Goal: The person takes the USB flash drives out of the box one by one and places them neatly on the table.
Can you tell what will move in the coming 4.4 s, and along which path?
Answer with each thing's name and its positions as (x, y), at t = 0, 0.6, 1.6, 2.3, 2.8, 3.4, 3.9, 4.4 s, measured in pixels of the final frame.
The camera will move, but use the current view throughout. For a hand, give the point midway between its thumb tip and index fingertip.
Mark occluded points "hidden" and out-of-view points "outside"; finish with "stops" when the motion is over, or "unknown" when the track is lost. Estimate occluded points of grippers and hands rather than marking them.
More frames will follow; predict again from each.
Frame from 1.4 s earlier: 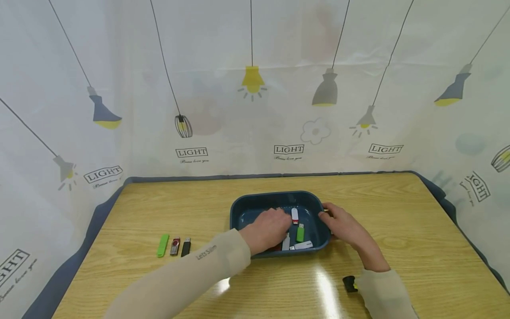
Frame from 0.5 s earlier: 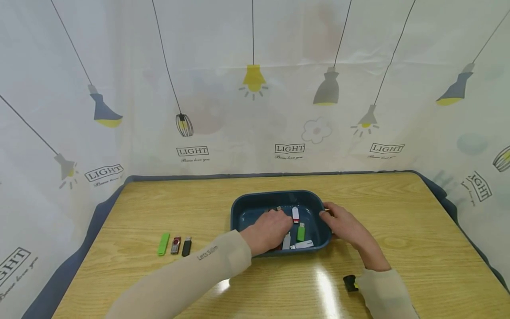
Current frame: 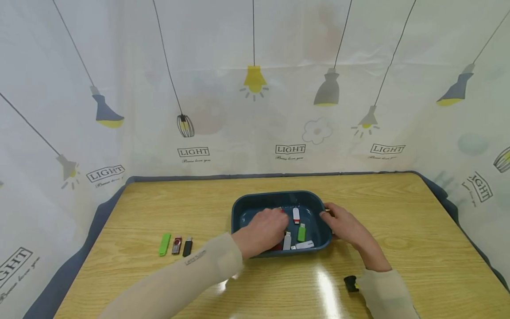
long black USB drive: hidden (277, 220) (241, 214) (205, 216) (182, 220) (161, 231) (153, 242) (150, 245)
left hand: (284, 224) (275, 219) (246, 213) (212, 213) (189, 220) (168, 227) (160, 233) (158, 238)

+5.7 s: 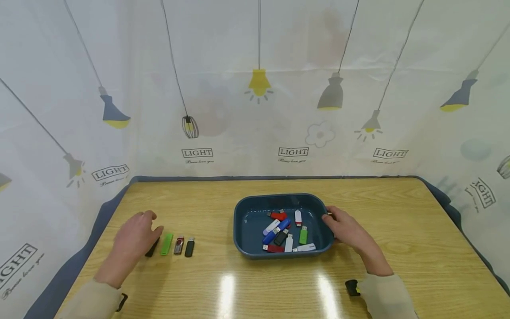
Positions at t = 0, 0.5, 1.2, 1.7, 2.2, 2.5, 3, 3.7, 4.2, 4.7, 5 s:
white and lavender USB drive: (271, 227) (271, 227) (271, 227) (271, 227) (271, 227) (271, 227) hidden hidden hidden hidden (274, 217)
left hand: (164, 222) (206, 208) (247, 212) (268, 216) (275, 216) (277, 219) (280, 221) (280, 223) (279, 222) (275, 217) (272, 217)

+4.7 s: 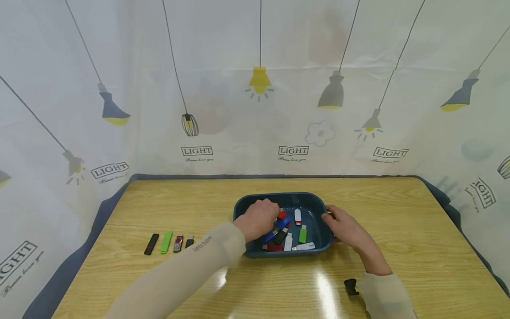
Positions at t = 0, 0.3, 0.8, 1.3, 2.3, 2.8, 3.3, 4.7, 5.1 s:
white and lavender USB drive: hidden (274, 215) (268, 208) (251, 203) (204, 205) (176, 213) (155, 225) (136, 243) (136, 243)
left hand: (275, 216) (272, 216) (265, 210) (254, 203) (210, 200) (185, 208) (163, 219) (145, 237) (145, 238)

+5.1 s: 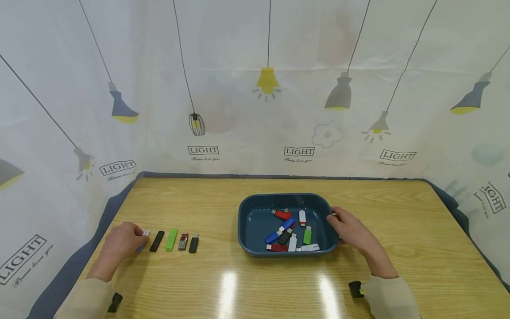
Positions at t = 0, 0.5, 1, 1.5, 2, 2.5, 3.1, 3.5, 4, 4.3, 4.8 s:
left hand: (151, 235) (149, 226) (173, 206) (208, 193) (244, 201) (268, 214) (272, 228) (274, 231) (283, 230) stops

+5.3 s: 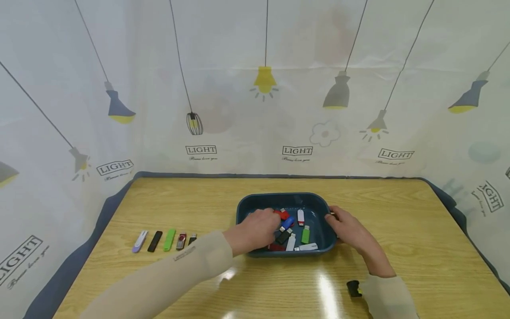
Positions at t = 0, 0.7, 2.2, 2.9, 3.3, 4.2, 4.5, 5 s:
blue USB drive: hidden (265, 224) (210, 216) (192, 232) (185, 256) (186, 266) (186, 266) (184, 271)
left hand: (274, 228) (268, 222) (215, 216) (198, 231) (193, 249) (193, 257) (193, 258) (196, 246)

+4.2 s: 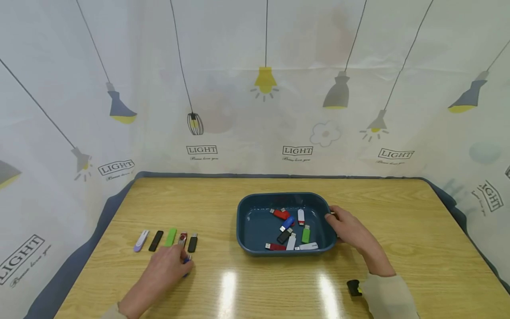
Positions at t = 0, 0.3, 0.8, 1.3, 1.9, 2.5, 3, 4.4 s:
left hand: (194, 257) (193, 258) (196, 246) (230, 224) (267, 216) (284, 222) (290, 227) (288, 228)

